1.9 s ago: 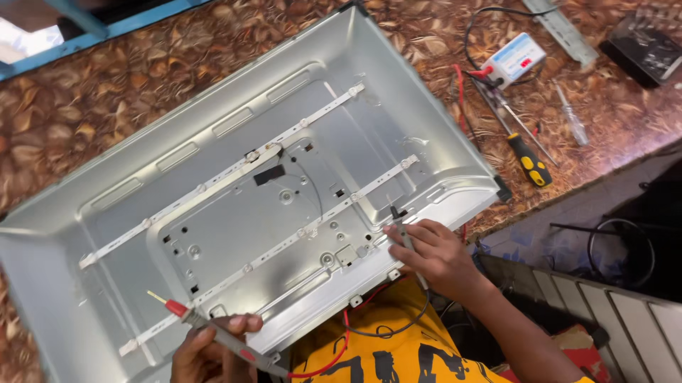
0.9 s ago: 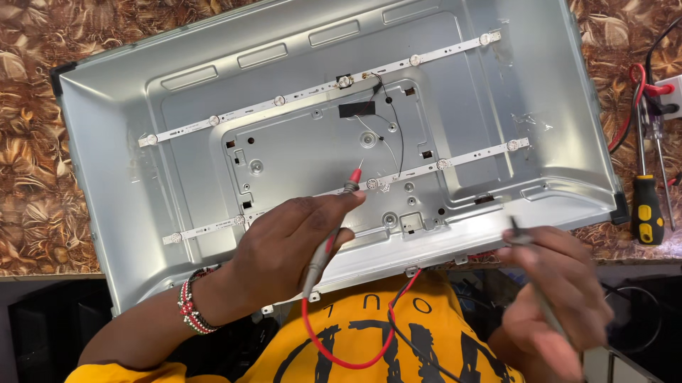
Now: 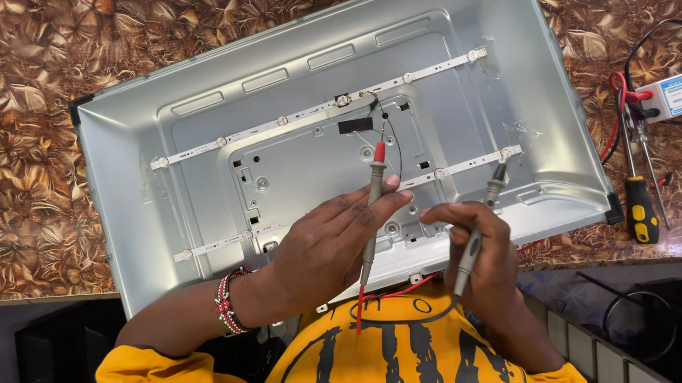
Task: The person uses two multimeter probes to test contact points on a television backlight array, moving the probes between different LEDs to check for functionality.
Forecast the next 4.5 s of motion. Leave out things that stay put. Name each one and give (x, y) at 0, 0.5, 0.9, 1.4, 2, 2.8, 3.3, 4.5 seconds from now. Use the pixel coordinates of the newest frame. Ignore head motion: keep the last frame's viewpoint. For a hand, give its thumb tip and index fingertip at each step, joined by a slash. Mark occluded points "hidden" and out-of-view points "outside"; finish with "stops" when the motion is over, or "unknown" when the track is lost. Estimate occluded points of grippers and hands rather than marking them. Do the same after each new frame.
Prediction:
red-tipped test probe: (374, 207) (399, 208) (414, 212) (450, 211) (503, 212) (501, 247) (510, 254) (529, 271)
black-tipped test probe: (477, 232) (473, 268) (447, 245) (381, 259) (354, 227) (467, 265) (484, 257) (492, 238)
left hand: (359, 219)/(402, 197) (367, 259)/(414, 183) (412, 245)/(433, 232) (399, 214)/(401, 187) (373, 206)/(371, 172) (416, 267)/(448, 229) (344, 292)/(369, 268) (308, 334)/(340, 254)
right hand: (461, 226)/(456, 209) (395, 277)/(437, 275) (419, 244)/(421, 231) (449, 245)/(441, 224) (504, 235)/(519, 256) (445, 265)/(456, 249) (458, 268)/(461, 259) (458, 250)/(465, 259)

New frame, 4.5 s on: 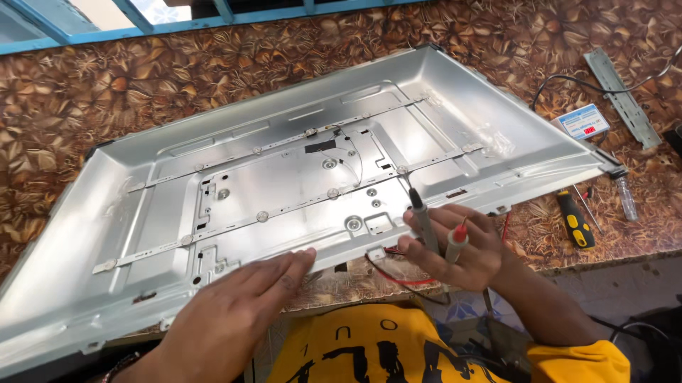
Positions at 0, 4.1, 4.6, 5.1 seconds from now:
red-tipped test probe: (455, 247) hidden (430, 249) (468, 252)
black-tipped test probe: (425, 226) hidden (404, 232) (448, 260)
metal TV back panel with LED strips: (304, 183) (179, 94) (290, 184) (293, 194)
left hand: (286, 328)/(311, 253) (226, 158)/(225, 157) (248, 314)/(287, 307) (244, 305)/(284, 317)

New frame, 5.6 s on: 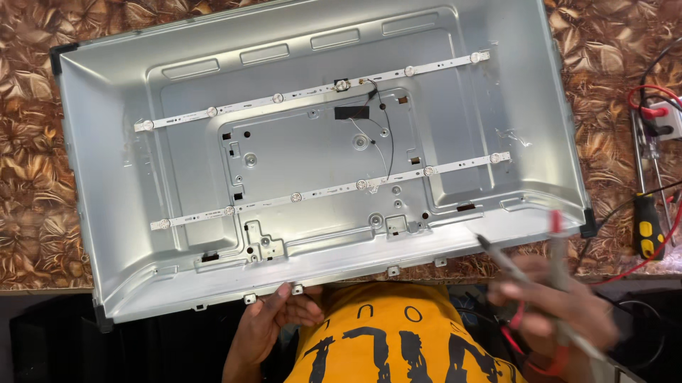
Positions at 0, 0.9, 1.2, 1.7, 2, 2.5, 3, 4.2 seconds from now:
red-tipped test probe: (558, 266) (396, 255) (538, 217) (418, 226) (414, 225) (409, 220) stops
black-tipped test probe: (533, 293) (365, 259) (293, 210) (321, 169) (325, 167) stops
left hand: (282, 285)/(317, 292) (370, 253)/(363, 227) (327, 202)/(324, 182) (347, 166)/(352, 157) (351, 161)/(357, 153) stops
right hand: (528, 311)/(512, 295) (364, 292)/(367, 256) (529, 307)/(536, 205) (409, 229)/(402, 211) (403, 218)/(397, 205) (400, 215)/(393, 199) stops

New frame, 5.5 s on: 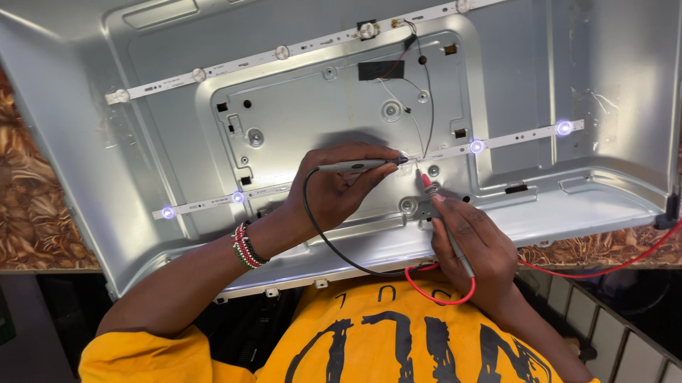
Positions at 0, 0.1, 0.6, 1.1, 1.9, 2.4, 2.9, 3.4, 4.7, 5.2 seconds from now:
red-tipped test probe: (449, 229) (447, 226) (443, 230) (443, 232) (442, 223) (460, 242) (478, 168) (427, 75) (420, 74) (421, 73)
black-tipped test probe: (360, 166) (358, 165) (357, 156) (359, 147) (357, 149) (347, 148) (320, 57) (312, 4) (321, 4) (320, 2)
left hand: (390, 164)/(399, 152) (390, 166)/(397, 155) (386, 164)/(392, 159) (391, 160)/(393, 154) (391, 159)/(393, 151) (383, 150)/(387, 137) (354, 47)/(356, 23) outside outside outside
right hand: (436, 219)/(431, 201) (435, 219)/(430, 201) (434, 220)/(431, 204) (433, 222)/(430, 206) (431, 218)/(430, 200) (450, 236)/(445, 215) (463, 173)/(462, 135) (422, 109)/(412, 52) (413, 99)/(401, 48) (415, 96)/(403, 48)

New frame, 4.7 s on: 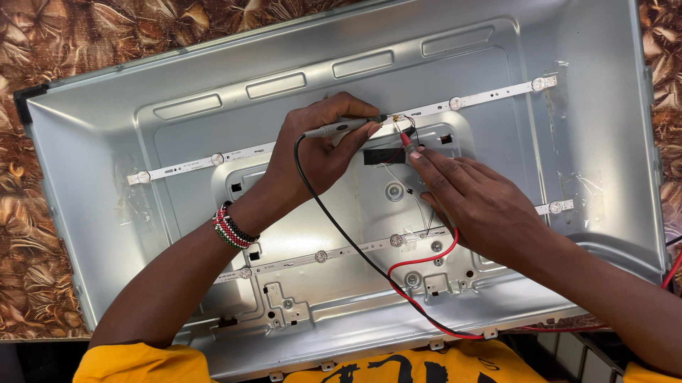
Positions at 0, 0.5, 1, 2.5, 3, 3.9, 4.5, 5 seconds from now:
black-tipped test probe: (343, 127) (342, 125) (341, 126) (344, 109) (343, 104) stops

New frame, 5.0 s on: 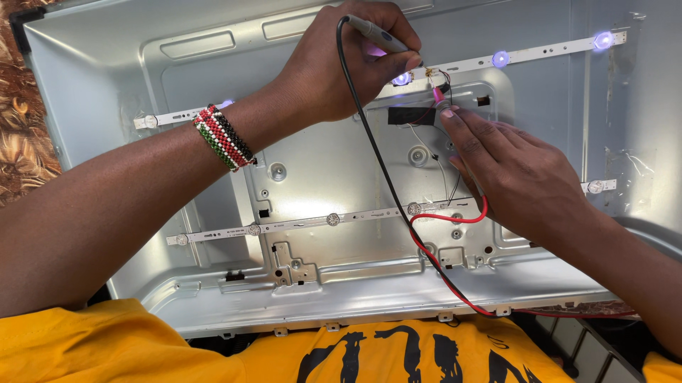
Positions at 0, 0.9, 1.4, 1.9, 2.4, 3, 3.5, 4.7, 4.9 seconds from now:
red-tipped test probe: (459, 139) (460, 138) (461, 139) (461, 139) (461, 138) (462, 137) (473, 138) (539, 206) (544, 211)
black-tipped test probe: (383, 37) (383, 36) (383, 35) (384, 37) (383, 37) (382, 36) (366, 41) (451, 277) (455, 284)
left hand: (418, 59)/(412, 57) (419, 53)/(416, 53) (419, 54)/(416, 54) (419, 55)/(416, 55) (419, 54)/(416, 56) (417, 55)/(418, 55) (411, 48)/(404, 42) (459, 267)/(534, 270) (453, 256)/(509, 264)
right hand: (451, 160)/(444, 117) (451, 158)/(445, 115) (451, 161)/(446, 115) (452, 161)/(445, 116) (452, 159)/(446, 115) (452, 161)/(446, 115) (462, 162)/(457, 115) (480, 264)/(442, 193) (491, 271)/(473, 170)

